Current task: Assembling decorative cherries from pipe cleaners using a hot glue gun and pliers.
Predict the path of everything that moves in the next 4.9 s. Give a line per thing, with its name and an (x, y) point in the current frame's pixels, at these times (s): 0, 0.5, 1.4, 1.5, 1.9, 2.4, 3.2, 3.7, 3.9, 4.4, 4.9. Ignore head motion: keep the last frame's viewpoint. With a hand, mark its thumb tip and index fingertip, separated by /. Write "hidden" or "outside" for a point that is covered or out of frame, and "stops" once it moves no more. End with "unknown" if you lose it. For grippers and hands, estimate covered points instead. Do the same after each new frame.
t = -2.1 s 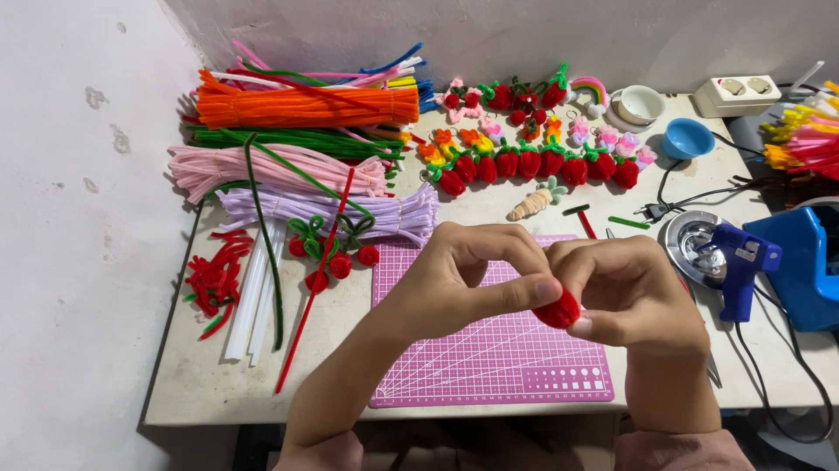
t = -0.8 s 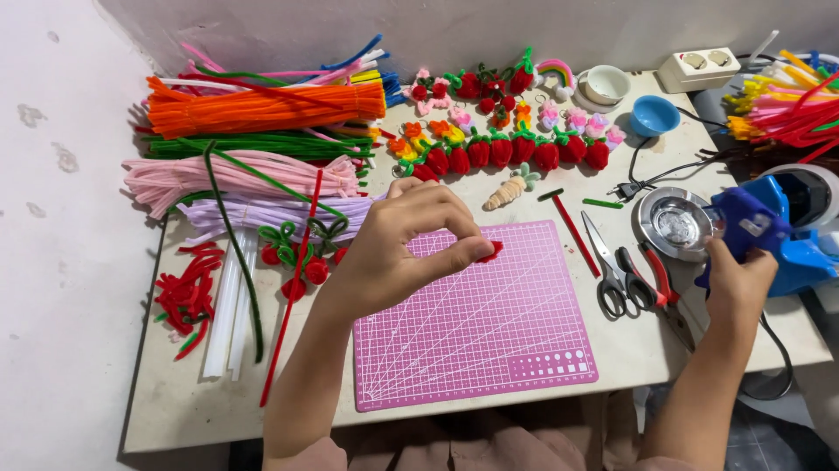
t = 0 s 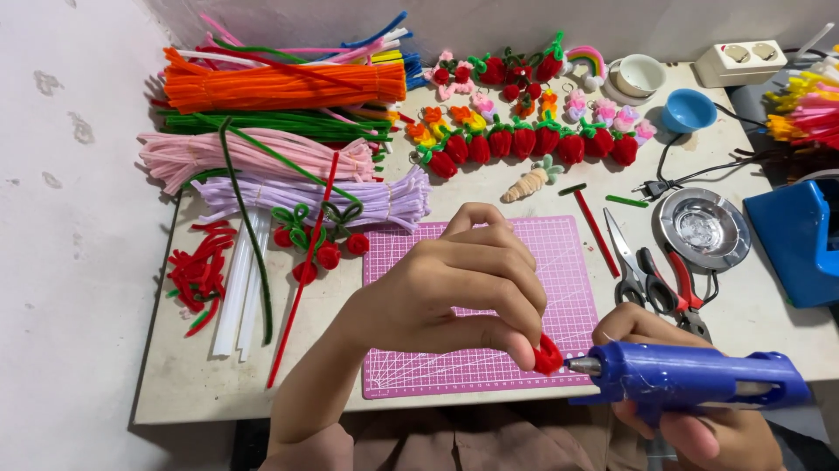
red pipe cleaner cherry: (545, 355) (540, 347) (510, 302) (508, 302) (508, 305) (518, 324) (521, 338) (521, 338) (522, 338) (521, 342) (521, 351)
blue hot glue gun: (682, 379) (667, 380) (642, 357) (640, 353) (643, 373) (660, 382) (656, 384) (655, 383) (649, 382) (639, 376) (638, 369)
left hand: (536, 365)/(531, 349) (531, 356)/(525, 341) (499, 309)/(494, 299) (497, 308)/(494, 299) (499, 311)/(492, 303) (509, 333)/(509, 322) (515, 348)/(513, 336) (512, 346)/(512, 334) (513, 346)/(513, 334) (513, 350)/(512, 338) (518, 351)/(511, 339)
right hand: (686, 423)/(607, 391) (659, 424)/(602, 400) (745, 359)/(595, 324) (741, 367)/(589, 323) (697, 364)/(596, 343) (612, 333)/(584, 345) (628, 350)/(581, 340) (633, 360)/(585, 341) (680, 371)/(589, 361) (755, 384)/(580, 360) (740, 360)/(591, 341)

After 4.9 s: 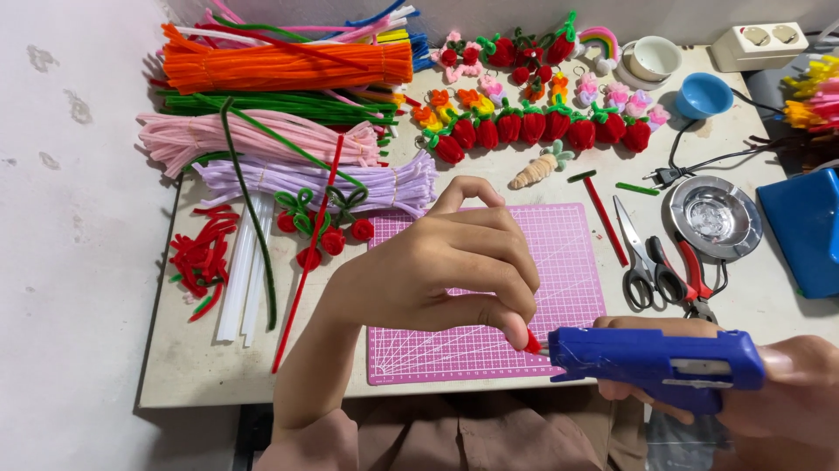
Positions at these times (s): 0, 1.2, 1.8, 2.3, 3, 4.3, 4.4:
red pipe cleaner cherry: (531, 343) (529, 304) (587, 312) (603, 308) (589, 300) (567, 310) (558, 301)
blue hot glue gun: (653, 362) (748, 219) stops
left hand: (528, 342)/(521, 330) (521, 310)/(516, 293) (572, 318)/(574, 294) (596, 319)/(581, 302) (571, 299)/(574, 302) (535, 309)/(541, 302) (530, 302)/(533, 296)
right hand: (758, 353)/(598, 332) (745, 240)/outside (594, 308)/(584, 295) (607, 273)/(602, 296) (599, 266)/(595, 286) (577, 317)/(622, 314) (554, 315)/(603, 297)

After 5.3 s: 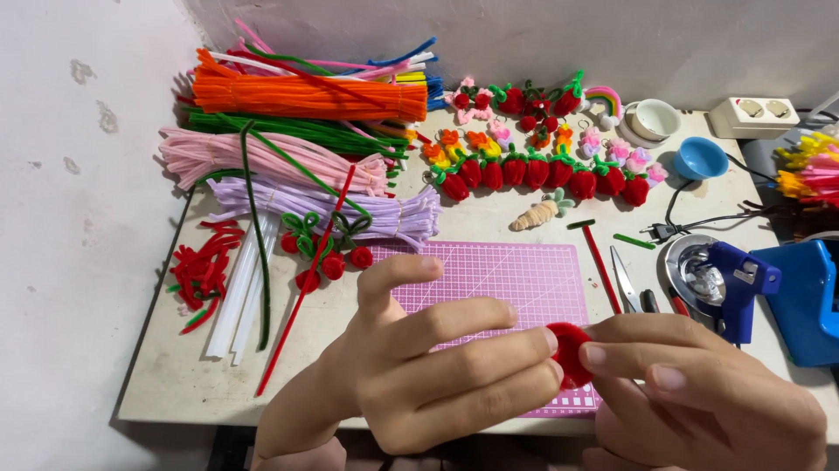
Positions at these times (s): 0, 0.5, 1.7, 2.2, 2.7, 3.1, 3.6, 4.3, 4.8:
red pipe cleaner cherry: (569, 355) (573, 360) (564, 340) (562, 336) (560, 336) (560, 336) (563, 338) (560, 312) (562, 314)
left hand: (532, 376)/(550, 376) (543, 384)/(555, 391) (535, 356)/(546, 338) (537, 349)/(549, 334) (534, 346)/(547, 333) (533, 341)/(546, 330) (533, 343)/(547, 332) (544, 323)/(542, 317) (543, 315)/(544, 306)
right hand: (594, 397)/(641, 354) (579, 436)/(594, 379) (567, 352)/(580, 343) (566, 341)/(578, 341) (561, 346)/(573, 341) (556, 350)/(579, 337) (552, 350)/(589, 340) (565, 322)/(574, 328) (565, 310)/(625, 285)

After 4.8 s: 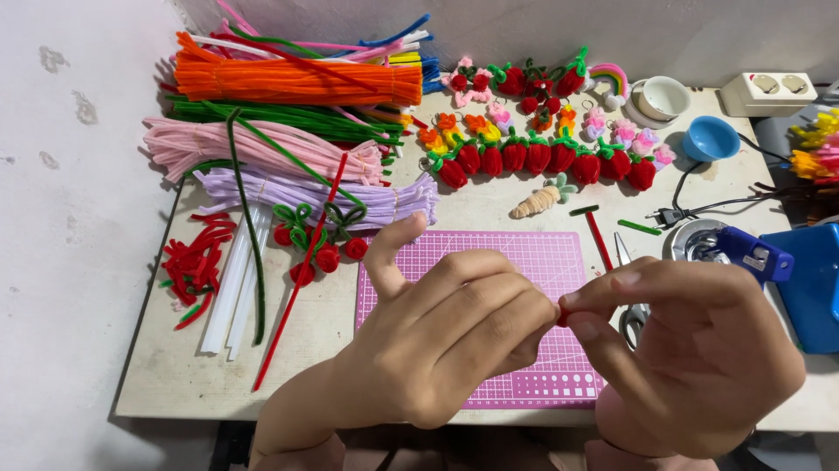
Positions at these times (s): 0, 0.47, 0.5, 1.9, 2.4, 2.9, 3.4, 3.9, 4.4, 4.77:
red pipe cleaner cherry: (562, 314) (558, 303) (558, 303) (540, 257) (552, 288) (548, 284) (551, 262) (529, 232) (454, 283) (454, 283)
left hand: (541, 319)/(542, 307) (535, 290)/(528, 301) (534, 290)/(531, 301) (527, 274)/(521, 197) (535, 300)/(522, 220) (532, 297)/(513, 223) (528, 278)/(516, 190) (486, 218)/(475, 158) (227, 146)/(182, 86) (161, 181)/(94, 104)
right hand: (567, 307)/(631, 281) (626, 286)/(657, 257) (606, 292)/(650, 256) (556, 267)/(573, 219) (580, 293)/(581, 242) (565, 289)/(571, 241) (575, 263)/(580, 223) (547, 241)/(567, 211) (453, 247)/(450, 241) (469, 268)/(464, 265)

